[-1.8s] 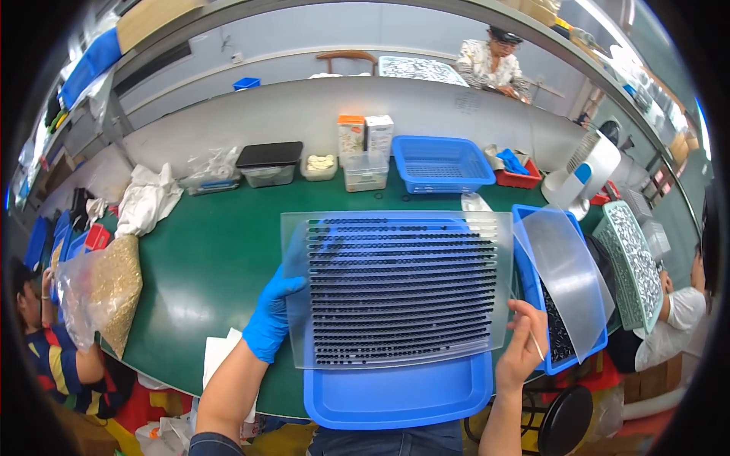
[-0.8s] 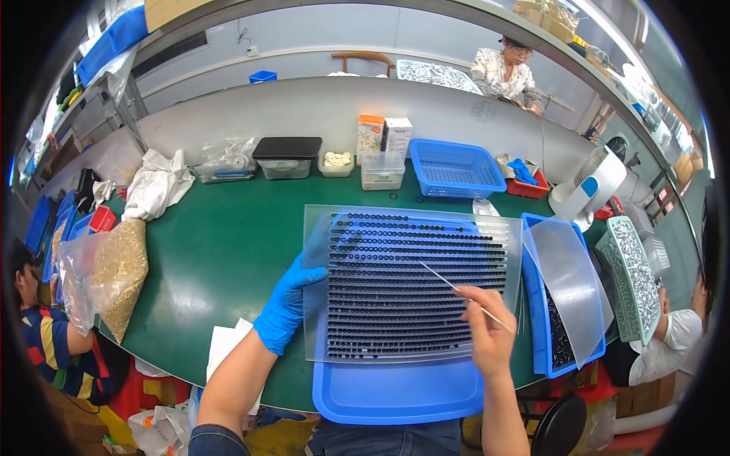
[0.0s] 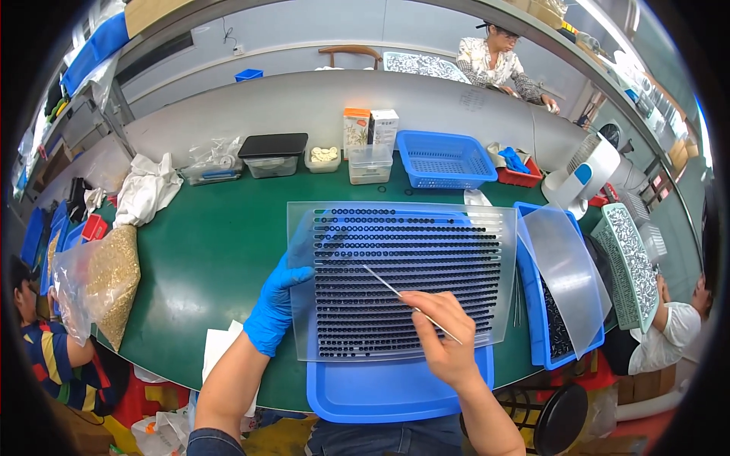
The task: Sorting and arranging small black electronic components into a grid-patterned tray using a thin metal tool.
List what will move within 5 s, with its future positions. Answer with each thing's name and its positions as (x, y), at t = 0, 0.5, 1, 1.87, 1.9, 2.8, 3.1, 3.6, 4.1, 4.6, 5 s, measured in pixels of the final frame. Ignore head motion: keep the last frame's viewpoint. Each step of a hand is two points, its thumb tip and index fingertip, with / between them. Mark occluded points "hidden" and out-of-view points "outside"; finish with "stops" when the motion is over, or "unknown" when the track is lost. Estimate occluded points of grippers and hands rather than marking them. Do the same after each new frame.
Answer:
thin metal rod: (412, 304) (493, 296) (528, 295) (525, 300) (524, 300) (356, 304) (360, 315) (365, 330) (384, 324) (382, 318) (422, 317)
right hand: (414, 313)/(405, 298) (498, 303)/(489, 290) (534, 301)/(529, 290) (533, 306)/(526, 294) (532, 305)/(525, 294) (370, 331)/(358, 307) (370, 335)/(357, 312) (372, 342)/(359, 323) (391, 336)/(380, 318) (385, 333)/(375, 315) (422, 326)/(414, 312)

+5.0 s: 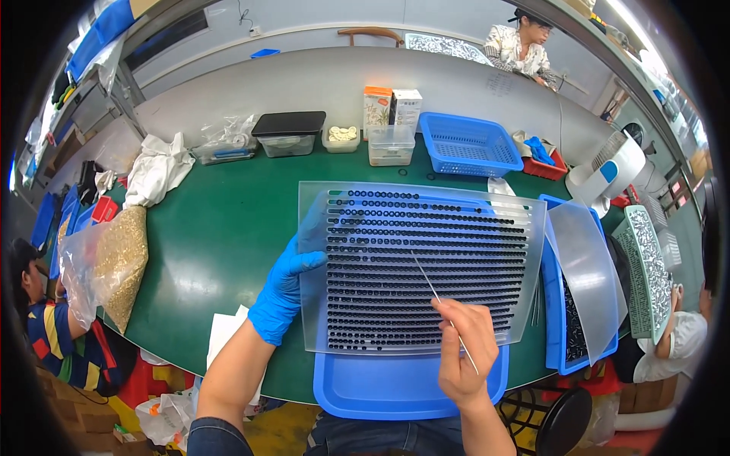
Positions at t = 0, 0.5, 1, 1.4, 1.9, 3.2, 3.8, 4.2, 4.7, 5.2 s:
clear slotted tray of black components: (422, 269) (424, 272) (423, 274) (422, 273) (423, 275) (424, 275) (425, 278) stops
thin metal rod: (445, 312) (431, 313) (506, 303) (554, 306) (541, 313) (366, 337) (450, 343) (508, 341) (540, 339) (531, 344)
left hand: (324, 261)/(331, 193) (323, 261)/(330, 192) (316, 259)/(322, 192) (317, 257)/(317, 190) (317, 256)/(319, 193) (329, 249)/(338, 195) (322, 252)/(336, 196) (315, 252)/(327, 195) stops
right hand: (444, 322)/(437, 307) (435, 324)/(430, 308) (513, 313)/(501, 298) (561, 317)/(554, 300) (545, 311)/(542, 289) (368, 361)/(367, 345) (451, 360)/(452, 349) (517, 354)/(513, 347) (547, 351)/(543, 344) (537, 356)/(533, 350)

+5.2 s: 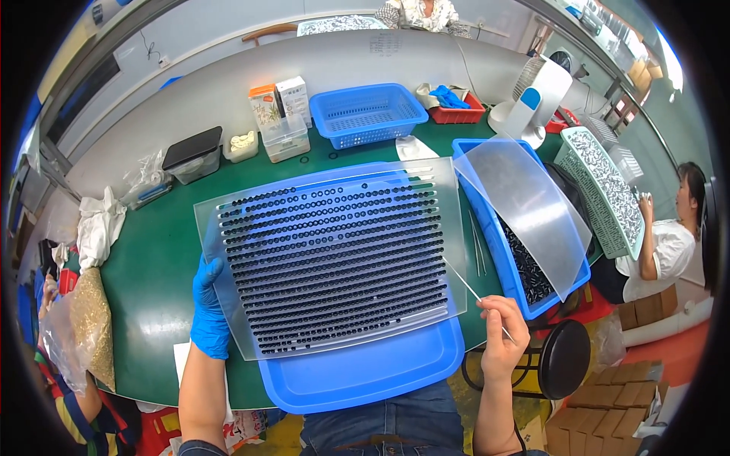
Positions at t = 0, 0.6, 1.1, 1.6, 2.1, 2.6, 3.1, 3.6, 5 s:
thin metal rod: (478, 299) (401, 323) (477, 295) (422, 319) (486, 300) (377, 360) (427, 344) (435, 349) (361, 368)
right hand: (489, 309)/(483, 304) (413, 338)/(413, 328) (489, 307)/(483, 300) (432, 330)/(429, 323) (500, 311)/(493, 306) (394, 376)/(388, 365) (442, 356)/(433, 349) (453, 358)/(445, 350) (378, 385)/(372, 375)

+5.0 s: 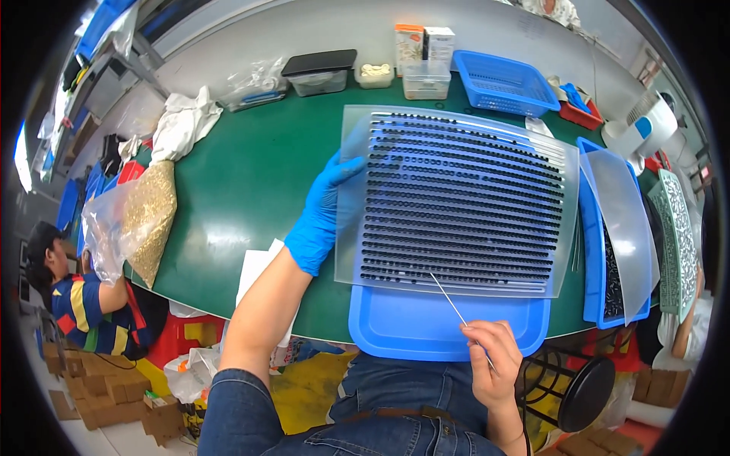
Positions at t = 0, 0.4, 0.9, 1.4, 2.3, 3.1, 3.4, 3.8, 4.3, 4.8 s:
clear slotted tray of black components: (459, 202) (466, 199) (463, 209) (464, 210) (465, 215) (457, 234) (452, 238) (461, 225) (462, 221) (459, 216)
thin metal rod: (462, 320) (443, 326) (569, 263) (580, 233) (580, 233) (580, 233) (580, 233) hidden hidden hidden
frosted plastic sheet: (619, 228) (619, 228) (619, 228) (619, 228) (619, 228) (619, 228) (619, 229) (627, 225) (640, 183) (472, 216)
left hand: (366, 159)/(377, 121) (377, 158)/(388, 122) (359, 162)/(373, 139) (359, 162)/(372, 138) (322, 128)/(359, 114) (353, 167)/(344, 147) (358, 164)/(350, 144) (376, 159)/(367, 141) (378, 153)/(371, 140) (375, 145)/(380, 139)
right hand: (468, 344)/(466, 332) (448, 351)/(448, 337) (560, 302)/(566, 283) (561, 243)/(560, 240) (563, 259)/(554, 264) (560, 258)/(559, 262) (647, 301)/(652, 295) (653, 289)/(647, 289) (663, 282)/(659, 260) (583, 225)/(569, 211)

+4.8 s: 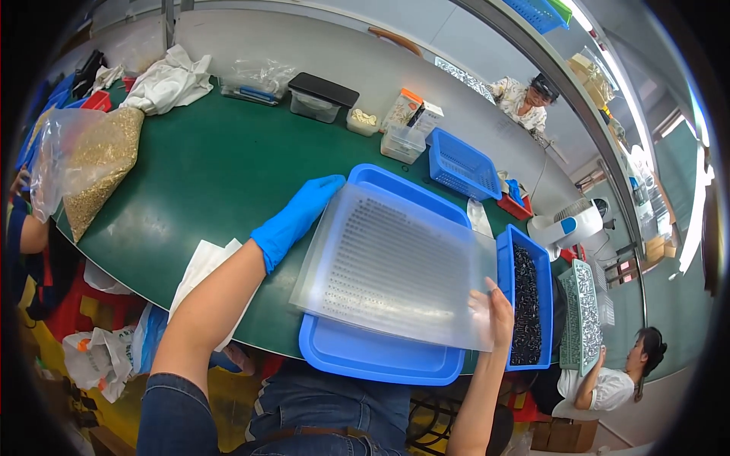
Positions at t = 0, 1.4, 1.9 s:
clear slotted tray of black components: (394, 264) (377, 264) (380, 263)
frosted plastic sheet: (401, 267) (369, 256) (375, 256)
left hand: (342, 183)/(344, 178) (311, 175)/(318, 178) (242, 174)/(251, 167)
right hand: (497, 291)/(486, 279) (458, 268)/(451, 270) (467, 267)/(460, 271)

